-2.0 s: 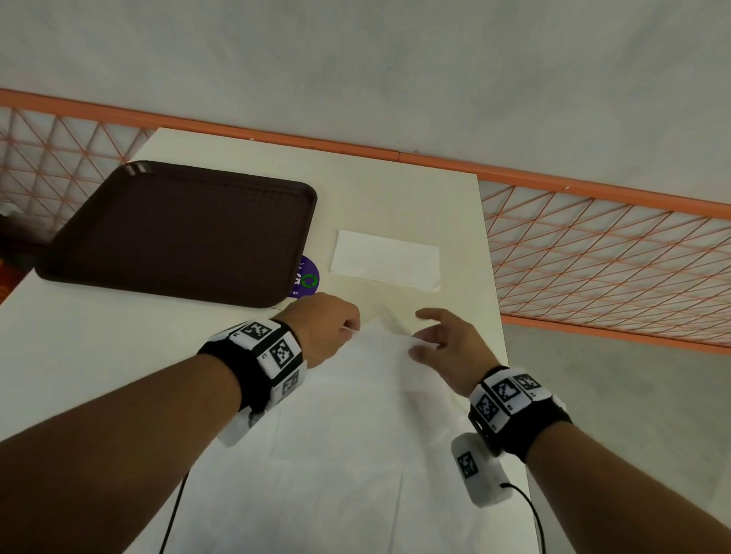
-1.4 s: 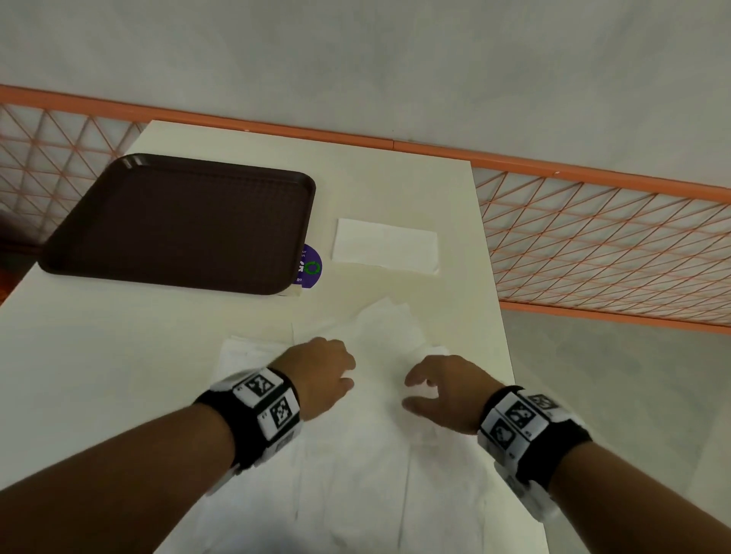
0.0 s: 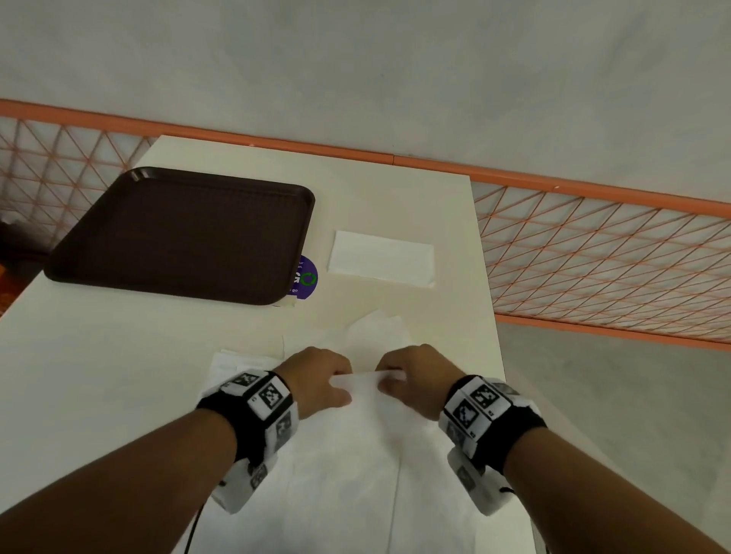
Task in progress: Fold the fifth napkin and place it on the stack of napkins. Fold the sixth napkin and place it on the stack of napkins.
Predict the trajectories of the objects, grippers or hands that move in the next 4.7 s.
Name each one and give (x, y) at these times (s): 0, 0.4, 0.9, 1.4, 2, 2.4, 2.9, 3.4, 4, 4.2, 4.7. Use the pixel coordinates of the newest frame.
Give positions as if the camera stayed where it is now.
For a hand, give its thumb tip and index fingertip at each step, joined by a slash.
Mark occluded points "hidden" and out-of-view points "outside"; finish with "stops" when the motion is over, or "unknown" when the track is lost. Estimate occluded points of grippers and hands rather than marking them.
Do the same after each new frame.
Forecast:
white paper napkin: (363, 406) (378, 339) (385, 266) (386, 264) (384, 265) (382, 259) stops
white paper napkin: hidden hidden (353, 368) (353, 368) (353, 368) (353, 368) (353, 368) (359, 368) (363, 378) (370, 373) (361, 383)
left hand: (352, 397)/(353, 381) (339, 317)/(340, 320) (347, 237)/(335, 251) (350, 234)/(334, 243) (345, 241)/(330, 250) (353, 282)/(339, 289) (355, 349)/(339, 330) (354, 343)/(350, 331) (357, 336)/(352, 325) (341, 346)/(332, 331) (338, 311)/(347, 309)
right hand: (383, 379)/(378, 381) (421, 331)/(427, 338) (424, 251)/(426, 259) (427, 247)/(434, 253) (422, 251)/(438, 257) (401, 294)/(405, 295) (377, 348)/(401, 334) (371, 332)/(376, 308) (378, 320)/(377, 324) (399, 305)/(400, 312) (424, 330)/(420, 333)

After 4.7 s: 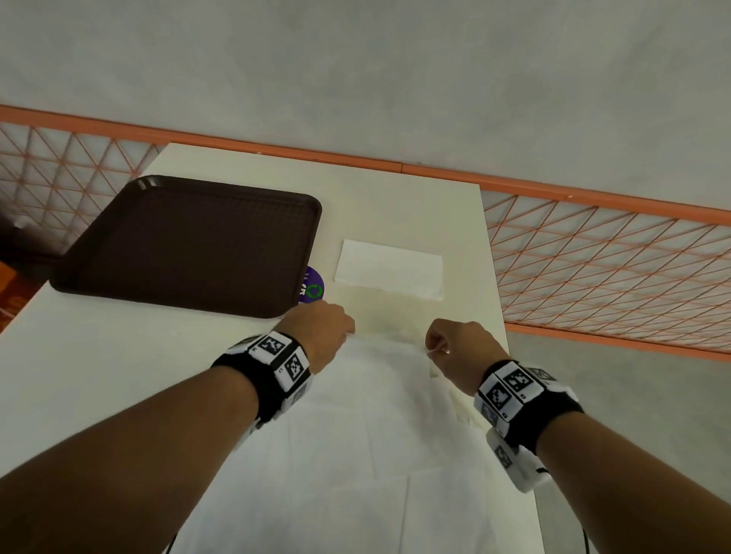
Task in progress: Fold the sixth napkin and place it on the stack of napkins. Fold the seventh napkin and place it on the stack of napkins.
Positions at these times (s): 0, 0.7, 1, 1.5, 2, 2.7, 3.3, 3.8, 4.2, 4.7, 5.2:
white paper napkin: (368, 400) (371, 378) (369, 376) (367, 372) (366, 380) (390, 290) (394, 267) stops
left hand: (345, 326)/(354, 324) (363, 361)/(364, 337) (353, 377)/(350, 342) (341, 367)/(334, 343) (333, 371)/(329, 355) (350, 261)/(341, 273) (354, 244)/(343, 252) (359, 250)/(339, 256) (358, 269)/(342, 266) (357, 378)/(356, 353) (362, 391)/(347, 368)
right hand: (434, 348)/(429, 351) (393, 366)/(389, 341) (389, 384)/(388, 352) (383, 375)/(389, 339) (401, 370)/(406, 367) (435, 279)/(443, 291) (436, 259)/(442, 265) (434, 267)/(446, 274) (418, 304)/(425, 301) (396, 385)/(423, 378) (401, 396)/(417, 393)

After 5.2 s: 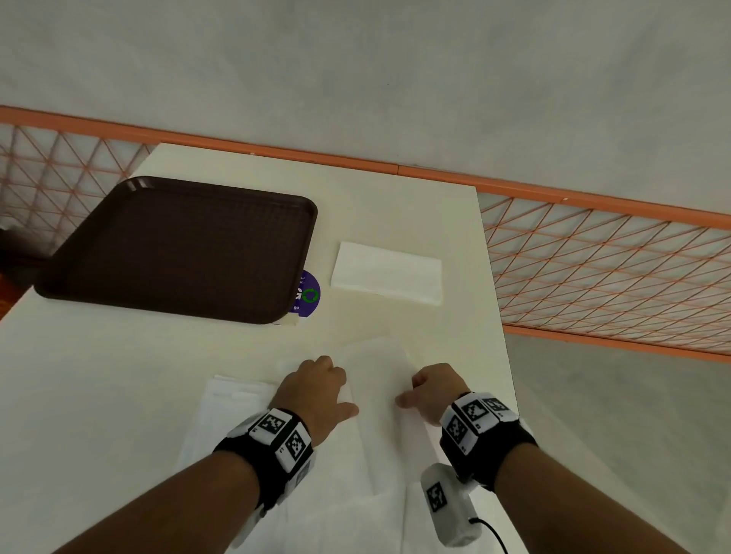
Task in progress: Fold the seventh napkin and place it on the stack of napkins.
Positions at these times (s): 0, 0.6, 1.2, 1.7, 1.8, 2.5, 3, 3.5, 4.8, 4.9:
white paper napkin: (377, 411) (389, 398) (369, 410) (371, 408) (371, 408) (373, 420) (381, 414) (384, 424) (393, 273) (392, 273)
left hand: (360, 400)/(344, 375) (362, 341)/(361, 328) (357, 437)/(344, 401) (358, 405)/(346, 402) (365, 398)/(358, 371) (369, 415)/(358, 393) (364, 400)/(364, 376) (368, 400)/(367, 382) (353, 240)/(338, 249) (351, 242)/(336, 248)
right hand: (400, 404)/(417, 401) (406, 332)/(397, 332) (409, 411)/(402, 415) (389, 394)/(386, 370) (383, 403)/(376, 365) (387, 425)/(381, 381) (400, 406)/(402, 388) (405, 398)/(410, 395) (434, 261)/(441, 263) (432, 259)/(440, 261)

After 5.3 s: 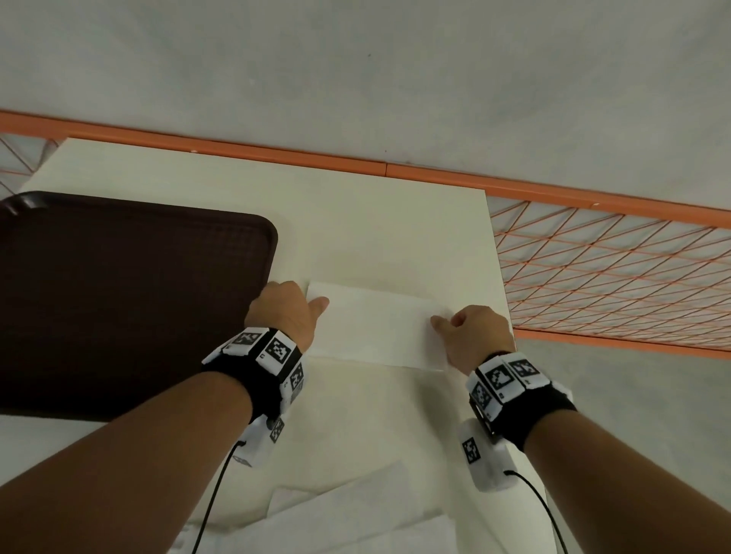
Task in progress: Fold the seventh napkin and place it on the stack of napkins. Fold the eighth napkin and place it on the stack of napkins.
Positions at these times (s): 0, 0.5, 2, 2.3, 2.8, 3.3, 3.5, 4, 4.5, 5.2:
white paper napkin: (331, 514) (331, 514) outside outside outside outside outside outside outside (392, 378)
left hand: (322, 295)/(293, 308) (334, 382)/(321, 363) outside outside outside outside outside outside outside (338, 534)/(324, 521)
right hand: (434, 315)/(450, 329) (425, 424)/(430, 411) outside outside outside outside outside outside outside (448, 344)/(450, 346)

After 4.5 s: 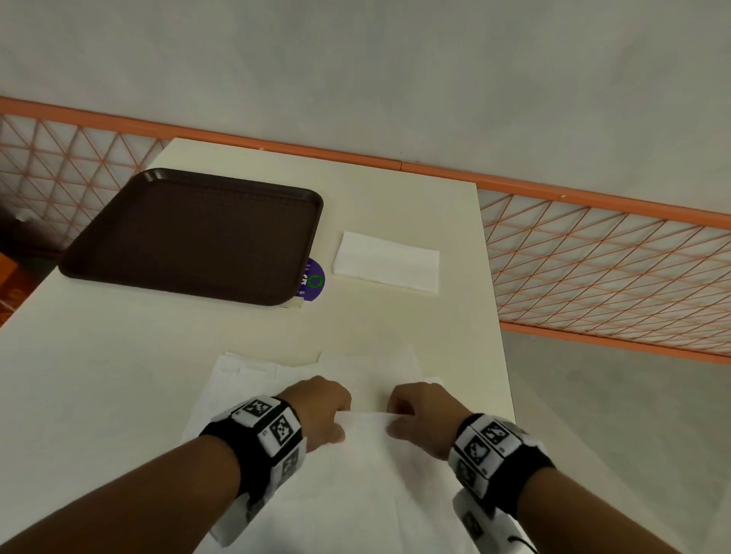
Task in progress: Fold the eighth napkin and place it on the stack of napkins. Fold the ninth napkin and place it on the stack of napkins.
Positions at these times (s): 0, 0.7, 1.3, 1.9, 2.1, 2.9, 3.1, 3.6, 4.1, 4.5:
white paper napkin: (370, 448) (402, 285) (369, 269) (381, 264) stops
white paper napkin: hidden (384, 425) (403, 420) (376, 412) (371, 420) (344, 425) (344, 424) (362, 431) (365, 430) (368, 408)
left hand: (345, 431)/(341, 421) (366, 362)/(356, 360) (391, 391)/(388, 387) (343, 360)/(345, 361) (322, 375)/(333, 374) (316, 392)/(328, 378) (337, 387)/(337, 372) (335, 432)/(321, 402) (352, 430)/(356, 385) (354, 412)/(349, 375)
right hand: (392, 427)/(395, 424) (441, 263)/(442, 263) (408, 255)/(419, 249) (396, 380)/(406, 373) (398, 350)/(400, 352) (365, 411)/(369, 389) (357, 401)/(363, 380) (389, 447)/(407, 395) (386, 447)/(384, 398) (382, 419)/(390, 381)

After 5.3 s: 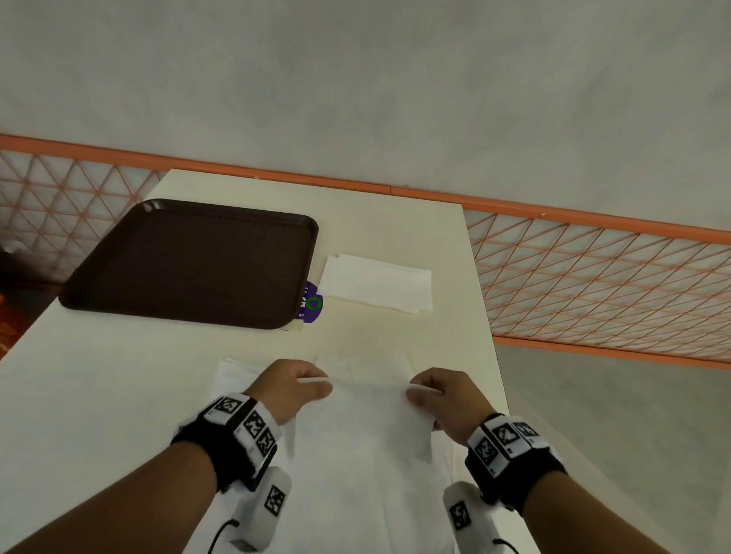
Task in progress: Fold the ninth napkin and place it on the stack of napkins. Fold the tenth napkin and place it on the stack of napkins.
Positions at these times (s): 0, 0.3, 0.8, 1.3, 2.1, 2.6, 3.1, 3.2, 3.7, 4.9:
white paper napkin: (368, 417) (368, 405) (376, 303) (380, 282) stops
white paper napkin: hidden hidden (361, 433) (361, 433) (361, 433) (361, 433) (361, 433) (368, 437) (353, 459) (366, 433)
left hand: (330, 388)/(329, 386) (326, 382)/(330, 383) (340, 276)/(327, 289) (346, 256)/(337, 264) (351, 265)/(334, 251) (360, 353)/(353, 347) (356, 391)/(356, 390) (353, 390)/(354, 390) (334, 384)/(344, 377) (323, 387)/(317, 401)
right hand: (410, 392)/(411, 398) (410, 383)/(409, 385) (414, 297)/(422, 303) (416, 271)/(427, 275) (414, 279)/(434, 284) (394, 361)/(406, 355) (384, 380)/(410, 361) (388, 378)/(407, 361) (372, 403)/(365, 385) (420, 376)/(415, 384)

